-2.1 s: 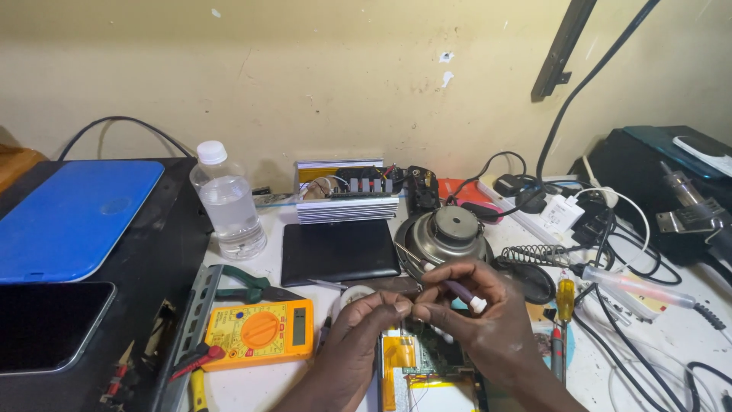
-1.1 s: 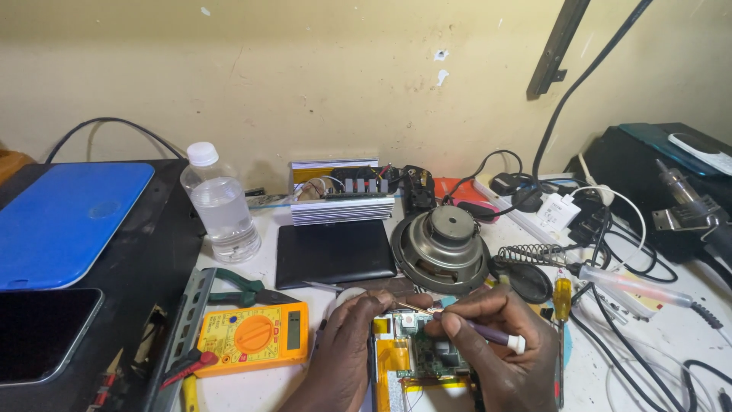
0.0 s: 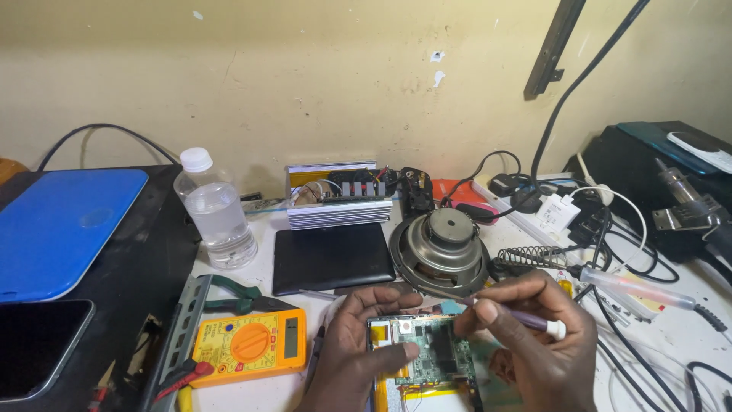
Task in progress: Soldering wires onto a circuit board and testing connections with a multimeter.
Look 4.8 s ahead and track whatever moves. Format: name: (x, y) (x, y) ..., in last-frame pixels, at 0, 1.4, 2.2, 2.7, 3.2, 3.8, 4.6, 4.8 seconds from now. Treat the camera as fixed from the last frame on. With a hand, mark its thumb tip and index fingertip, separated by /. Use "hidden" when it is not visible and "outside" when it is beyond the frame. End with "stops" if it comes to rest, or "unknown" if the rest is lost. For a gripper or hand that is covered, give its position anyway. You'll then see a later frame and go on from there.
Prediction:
purple screwdriver with white cap: (510, 314) (496, 364) (499, 363) (487, 351) (486, 339) (477, 345) (480, 345) (473, 338)
opened tablet with green circuit board: (426, 378) (423, 352) (422, 351) (397, 340) (392, 331) (393, 329) (384, 333) (384, 336)
left hand: (416, 347)/(396, 300) (428, 343)/(420, 318) (426, 332)/(428, 326) (409, 292)/(400, 311) (411, 319)/(382, 300) (409, 329)/(383, 304) (406, 322)/(383, 310) (402, 323)/(382, 315)
right hand: (481, 304)/(483, 306) (548, 366)/(527, 380) (568, 377)/(533, 364) (494, 390)/(490, 331) (488, 355)/(495, 309) (486, 344)/(474, 317) (483, 348)/(453, 323) (485, 341)/(466, 325)

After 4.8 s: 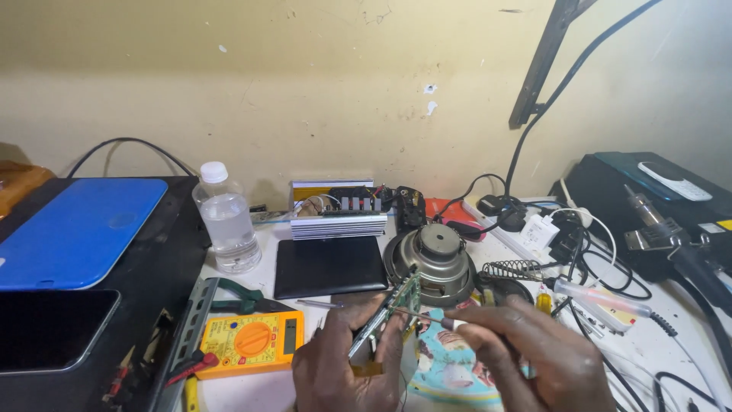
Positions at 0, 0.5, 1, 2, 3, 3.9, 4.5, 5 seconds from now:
opened tablet with green circuit board: (382, 326) (400, 364) (428, 371) (436, 379) (439, 377) (438, 383) stops
left hand: (398, 315)/(381, 309) (400, 302)/(380, 288) (416, 355)/(418, 303) (399, 336)/(407, 318) (402, 315)/(399, 319) (403, 316)/(399, 318) (402, 317)/(393, 326) (405, 319)/(396, 319)
right hand: (467, 327)/(453, 316) (457, 301)/(434, 302) (441, 316)/(444, 291) (450, 317)/(455, 289) (455, 315)/(461, 286) (454, 316)/(458, 289) (448, 318)/(454, 293) (448, 318)/(454, 293)

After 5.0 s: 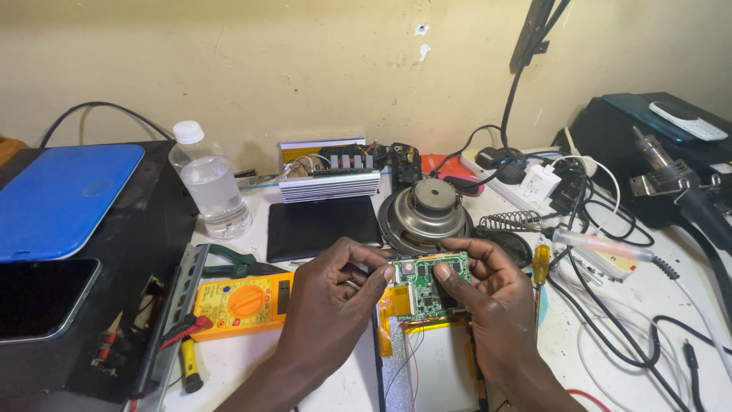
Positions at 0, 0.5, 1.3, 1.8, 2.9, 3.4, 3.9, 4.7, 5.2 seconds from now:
opened tablet with green circuit board: (426, 334) (425, 332) (424, 334) (425, 335) (423, 337) (422, 339) (416, 342) (415, 345) (417, 349)
left hand: (393, 271)/(385, 272) (389, 283)/(391, 269) (383, 289)/(393, 263) (388, 288)/(385, 278) (384, 293)/(398, 271) (379, 297)/(392, 277) (369, 280)/(385, 275) (380, 292)/(385, 282) (389, 292)/(385, 286)
right hand: (439, 269)/(446, 245) (439, 269)/(445, 246) (437, 271)/(443, 246) (436, 271)/(442, 247) (419, 283)/(427, 255) (412, 288)/(420, 262) (399, 289)/(410, 266) (399, 292)/(409, 270) (394, 294)/(407, 273)

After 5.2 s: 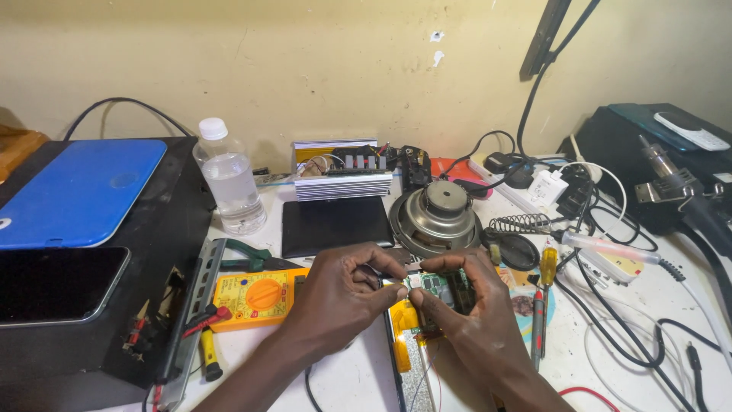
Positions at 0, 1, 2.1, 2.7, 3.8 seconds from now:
opened tablet with green circuit board: (435, 343) (425, 289) (412, 233) stops
left hand: (408, 288)/(404, 282) (363, 240)/(374, 241) (392, 268)/(376, 249) stops
right hand: (413, 290)/(424, 271) (468, 253)/(477, 226) (433, 294)/(435, 279) (435, 294)/(432, 284) (425, 293)/(423, 279)

